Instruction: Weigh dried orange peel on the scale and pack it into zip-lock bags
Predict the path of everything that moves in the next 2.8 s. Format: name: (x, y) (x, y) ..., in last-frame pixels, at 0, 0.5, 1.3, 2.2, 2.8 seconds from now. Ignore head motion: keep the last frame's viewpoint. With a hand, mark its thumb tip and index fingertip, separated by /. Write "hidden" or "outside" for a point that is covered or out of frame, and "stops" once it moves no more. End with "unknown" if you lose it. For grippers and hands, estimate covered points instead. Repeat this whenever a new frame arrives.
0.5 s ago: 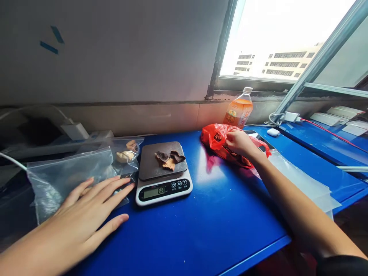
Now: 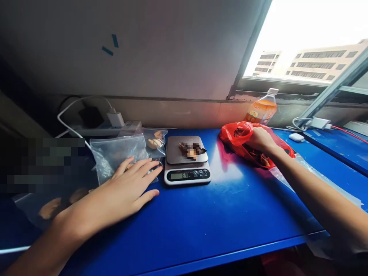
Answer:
brown and orange peel piece: hidden hidden hidden (247, 134) (196, 137)
left hand: (156, 189)/(162, 171) (156, 191)/(163, 172) (155, 188)/(160, 170) (148, 192)/(162, 169) (153, 191)/(160, 171)

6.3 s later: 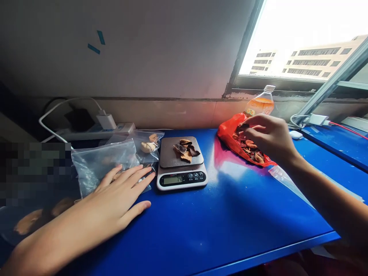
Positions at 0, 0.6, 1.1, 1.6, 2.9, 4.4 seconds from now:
left hand: (148, 201)/(155, 176) (147, 205)/(156, 179) (147, 202)/(156, 178) (145, 188)/(151, 169) (144, 189)/(150, 168) (144, 192)/(150, 169)

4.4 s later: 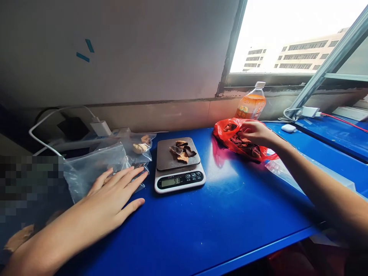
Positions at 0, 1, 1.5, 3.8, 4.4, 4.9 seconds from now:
clear zip-lock bag: hidden hidden hidden (310, 162) (265, 144) (231, 213)
clear zip-lock bag: hidden hidden hidden (334, 194) (277, 182) (277, 182)
left hand: (142, 197)/(148, 174) (140, 201)/(148, 178) (142, 202)/(148, 177) (214, 214)/(218, 184) (215, 171)/(210, 154) (190, 171)/(190, 162)

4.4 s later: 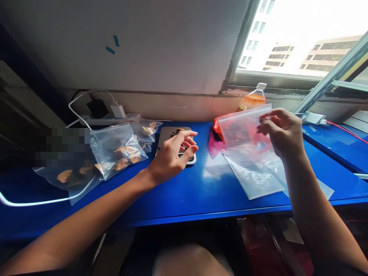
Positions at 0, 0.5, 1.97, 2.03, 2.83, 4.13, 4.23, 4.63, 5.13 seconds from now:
clear zip-lock bag: (247, 136) (203, 178) (189, 181) (190, 184) (186, 193) (167, 199) (174, 199) (178, 204) (170, 208)
left hand: (197, 148)/(197, 137) (181, 148)/(182, 142) (182, 168)/(183, 175) (184, 168)/(185, 175) (192, 173)/(188, 183) (190, 161)/(189, 167) (192, 157)/(193, 166) (176, 179)/(167, 182) (160, 193)/(149, 189)
right hand: (257, 122)/(258, 122) (199, 142)/(203, 148) (187, 167)/(188, 165) (187, 169)/(190, 168) (196, 170)/(197, 171) (198, 177)/(203, 178) (197, 175)/(198, 174) (187, 180)/(185, 169) (180, 193)/(194, 190)

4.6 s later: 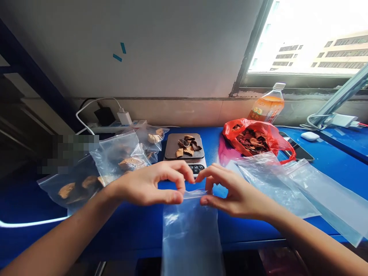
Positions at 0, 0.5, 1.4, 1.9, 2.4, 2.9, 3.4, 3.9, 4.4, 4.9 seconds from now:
clear zip-lock bag: (191, 235) (182, 240) (199, 232) (190, 230) (185, 233) (184, 234) (183, 233) (173, 232) (181, 225) (162, 217)
dark curled orange peel: (196, 146) (196, 146) (206, 151) hidden hidden hidden hidden hidden hidden hidden
gray-brown dried orange peel: (183, 143) (183, 143) (183, 143) (183, 143) (183, 143) (183, 143) (182, 153) (193, 180) hidden hidden
brown and orange peel piece: (189, 139) (189, 139) (189, 139) (189, 139) (189, 139) (189, 139) (189, 139) (189, 139) (189, 140) (180, 179)
left hand: (189, 202)/(177, 204) (169, 221)/(156, 212) (181, 194)/(184, 199) (175, 193)/(178, 201) (173, 199)/(173, 206) (174, 198)/(174, 205) (173, 198)/(173, 205) (170, 185)/(173, 191) (170, 178)/(171, 185) (166, 166)/(163, 170)
right hand: (201, 200)/(197, 186) (194, 220)/(210, 213) (215, 151)/(215, 152) (201, 178)/(201, 177) (182, 158)/(177, 162) (190, 154)/(186, 144) (190, 160)/(181, 158) (188, 185)/(181, 170) (188, 143)/(186, 132) (183, 163)/(179, 172)

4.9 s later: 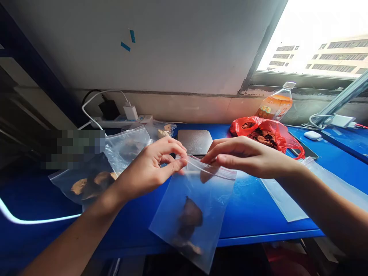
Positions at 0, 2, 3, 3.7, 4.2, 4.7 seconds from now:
clear zip-lock bag: (194, 211) (157, 170) (139, 149) (151, 124) (148, 135) (148, 131)
zip-lock bag of orange peel: (128, 149) (128, 149) (124, 156) (141, 136) (135, 143) (135, 140)
zip-lock bag of orange peel: (85, 182) (85, 182) (77, 189) (97, 187) (77, 194) (72, 199)
left hand: (191, 160)/(186, 165) (120, 135)/(113, 130) (117, 151)/(123, 151) (142, 115)/(142, 115) (94, 172)/(84, 175) (69, 168)/(76, 173)
right hand: (215, 157)/(205, 167) (242, 146)/(245, 149) (150, 154)/(150, 147) (161, 122)/(156, 117) (146, 134)/(147, 126) (147, 140)/(153, 132)

